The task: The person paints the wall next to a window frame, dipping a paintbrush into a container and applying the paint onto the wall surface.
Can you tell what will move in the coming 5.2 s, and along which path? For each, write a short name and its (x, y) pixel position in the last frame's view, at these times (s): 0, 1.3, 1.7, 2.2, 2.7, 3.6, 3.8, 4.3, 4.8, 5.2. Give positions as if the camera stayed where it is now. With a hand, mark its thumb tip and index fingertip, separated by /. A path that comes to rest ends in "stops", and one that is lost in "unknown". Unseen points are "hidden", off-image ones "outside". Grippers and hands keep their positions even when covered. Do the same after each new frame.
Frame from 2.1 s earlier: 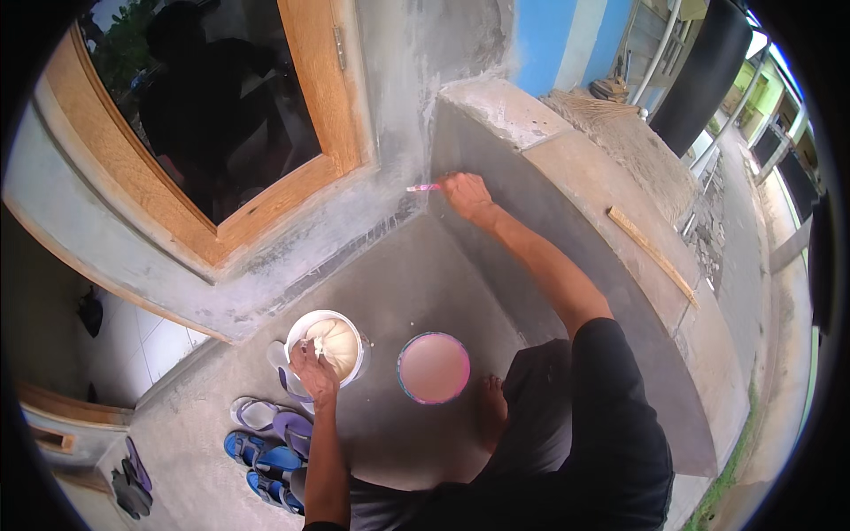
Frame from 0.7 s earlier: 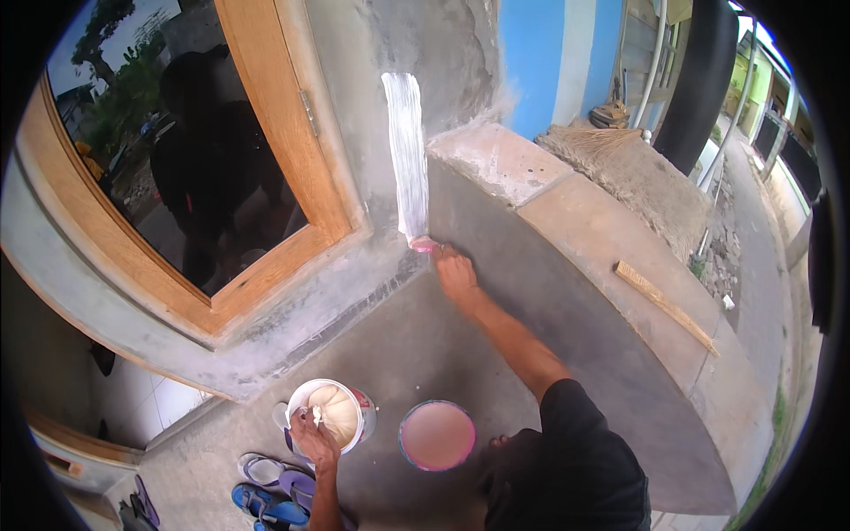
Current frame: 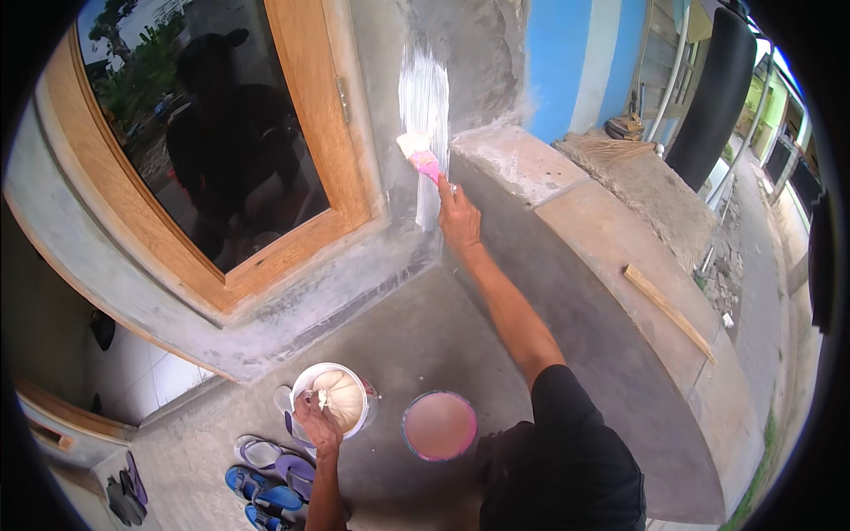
pink-handled paintbrush: (425, 162) (410, 211) (389, 20) (412, 217) (404, 171) (417, 222) (418, 251) (410, 149) (421, 258) (436, 55)
right hand: (448, 200)/(443, 175) (441, 220)/(435, 208) (431, 69)/(420, 47) (440, 223)/(434, 219) (433, 211)/(422, 184) (438, 253)/(431, 229) (440, 265)/(434, 251) (441, 190)/(431, 169) (442, 260)/(440, 257) (468, 89)/(457, 77)

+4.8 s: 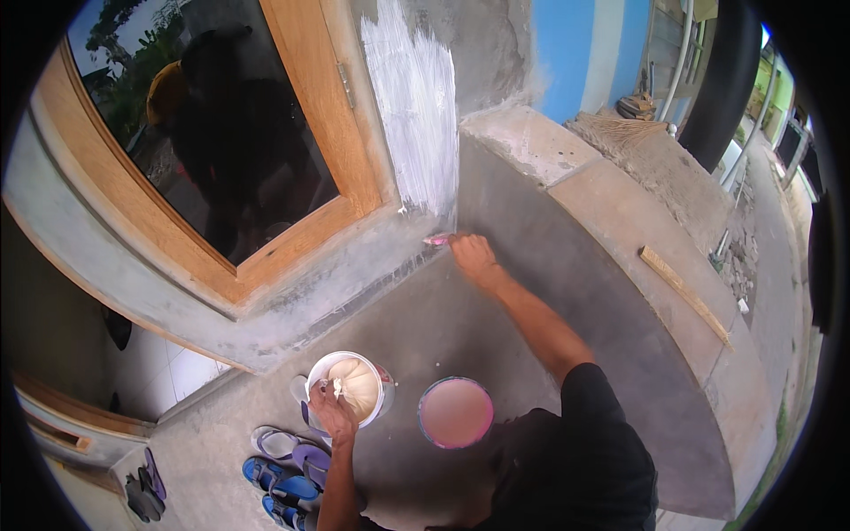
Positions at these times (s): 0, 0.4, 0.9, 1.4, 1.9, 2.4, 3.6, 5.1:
pink-handled paintbrush: (440, 240) (446, 34) (459, 238) (467, 53) (462, 253) (453, 74) (469, 399) (478, 387)
right hand: (461, 242)/(459, 239) (480, 66)/(468, 55) (473, 242)/(470, 234) (488, 99)/(477, 76) (475, 258)/(472, 252) (483, 67)/(479, 68) (492, 391)/(492, 387) (489, 397)/(492, 397)

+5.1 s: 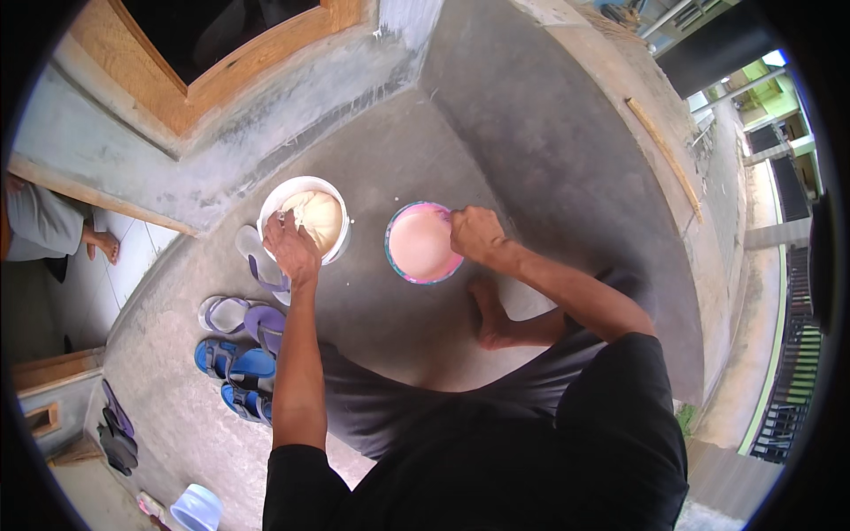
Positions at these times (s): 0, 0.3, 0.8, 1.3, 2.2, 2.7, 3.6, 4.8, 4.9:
pink-handled paintbrush: (445, 216) (442, 220) (423, 257) (416, 251) (436, 206) (420, 266) (440, 231) (436, 241) (433, 241)
left hand: (301, 229)/(291, 211) (301, 229)/(290, 212) (303, 227)/(292, 210) (300, 226)/(288, 210) (297, 224)/(287, 208) (294, 235)/(282, 217) (271, 243)/(240, 247) (301, 272)/(268, 285) (305, 279)/(272, 293)
right hand: (457, 226)/(459, 229) (451, 231)/(454, 234) (433, 260)/(441, 264) (429, 244)/(432, 240) (443, 232)/(442, 231) (429, 258)/(435, 259) (455, 229)/(457, 227) (438, 234)/(453, 233) (435, 235)/(451, 235)

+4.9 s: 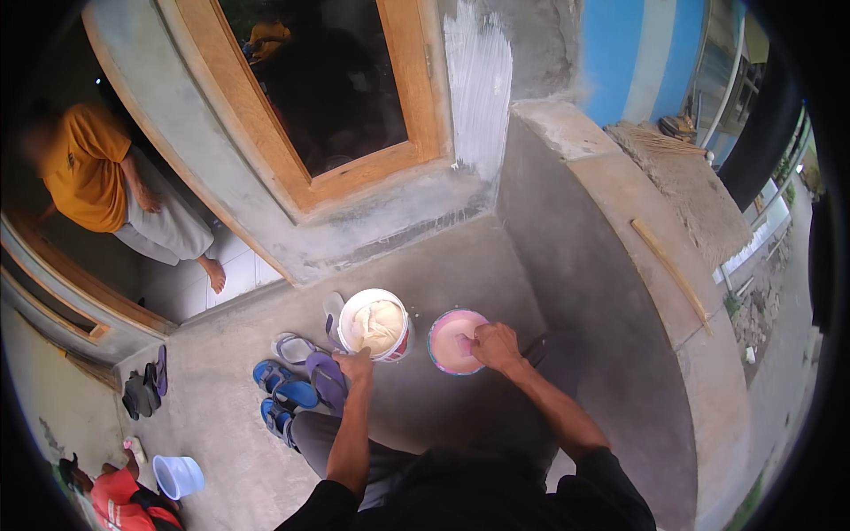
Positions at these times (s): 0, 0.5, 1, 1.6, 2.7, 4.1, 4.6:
pink-handled paintbrush: (465, 342) (458, 346) (469, 336) (476, 250) (412, 207) (410, 203) (507, 187)
left hand: (366, 349)/(338, 350) (349, 336)/(314, 344) (352, 330)/(323, 335) (343, 339)/(316, 340) (373, 380)/(364, 368) (363, 391)/(358, 379) (360, 392)/(357, 379)
right hand: (467, 337)/(482, 341) (458, 342)/(471, 342) (481, 331)/(482, 333) (507, 253)/(504, 260) (436, 220)/(436, 213) (421, 226)/(422, 216) (504, 203)/(507, 199)

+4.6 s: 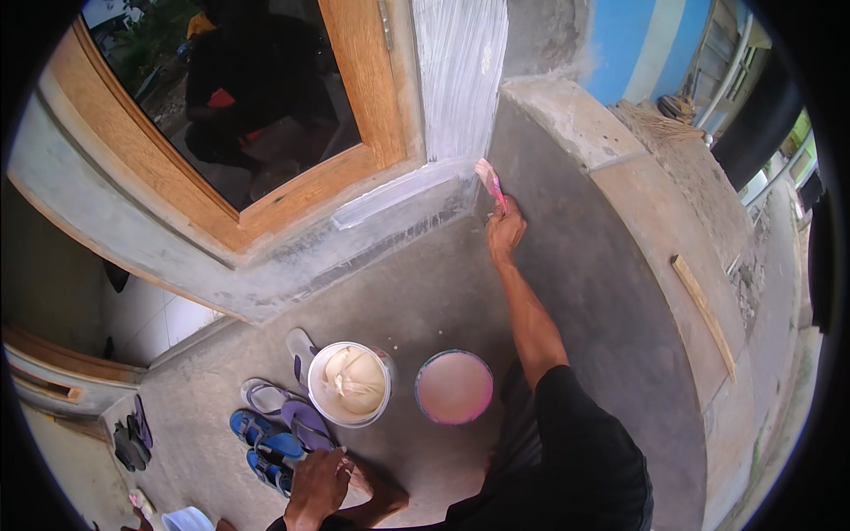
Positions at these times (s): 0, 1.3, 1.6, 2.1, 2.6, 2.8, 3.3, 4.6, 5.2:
pink-handled paintbrush: (493, 185) (313, 264) (483, 190) (338, 248) (479, 188) (420, 205) (351, 234) (447, 266) (436, 387)
left hand: (349, 467)/(342, 451) (345, 463)/(342, 445) (341, 466)/(337, 449) (343, 462)/(338, 446) (338, 463)/(334, 446) (336, 462)/(333, 444) (338, 461)/(335, 446) (294, 421)/(293, 420) (288, 399)/(276, 391)
right hand: (491, 205)/(493, 199) (340, 280)/(337, 269) (478, 210)/(483, 203) (364, 262)/(360, 251) (481, 206)/(485, 195) (420, 228)/(424, 224) (357, 262)/(354, 254) (475, 269)/(472, 267) (451, 380)/(452, 378)

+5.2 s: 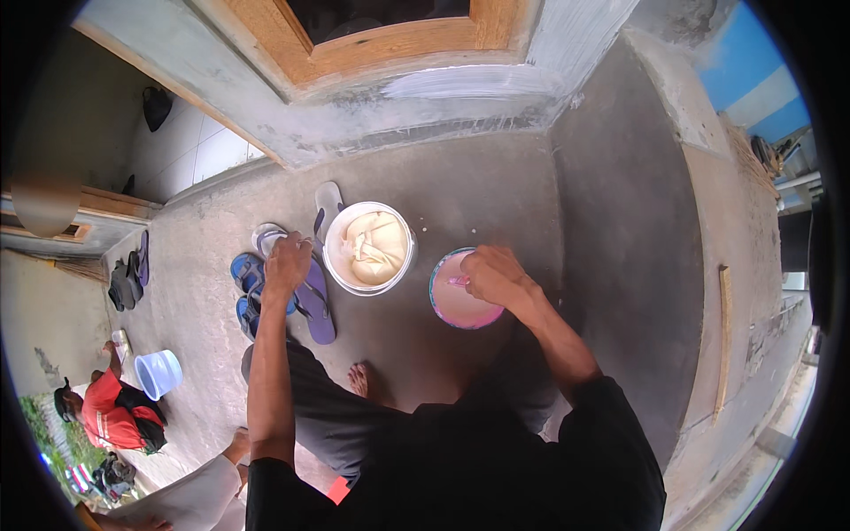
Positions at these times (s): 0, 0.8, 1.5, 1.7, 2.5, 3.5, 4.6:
pink-handled paintbrush: (460, 280) (471, 279) (504, 277) (499, 280) (505, 277) (511, 278) (497, 279)
left hand: (306, 246)/(297, 236) (338, 229)/(319, 225) (337, 221)/(323, 219) (342, 221)/(330, 219) (338, 220)/(325, 218) (338, 221)/(325, 220) (344, 223)/(332, 219)
right hand: (477, 278)/(478, 276) (483, 293)/(483, 287) (511, 287)/(515, 286) (509, 290)/(511, 287) (507, 286)/(516, 286) (515, 284)/(523, 283) (497, 290)/(507, 294)

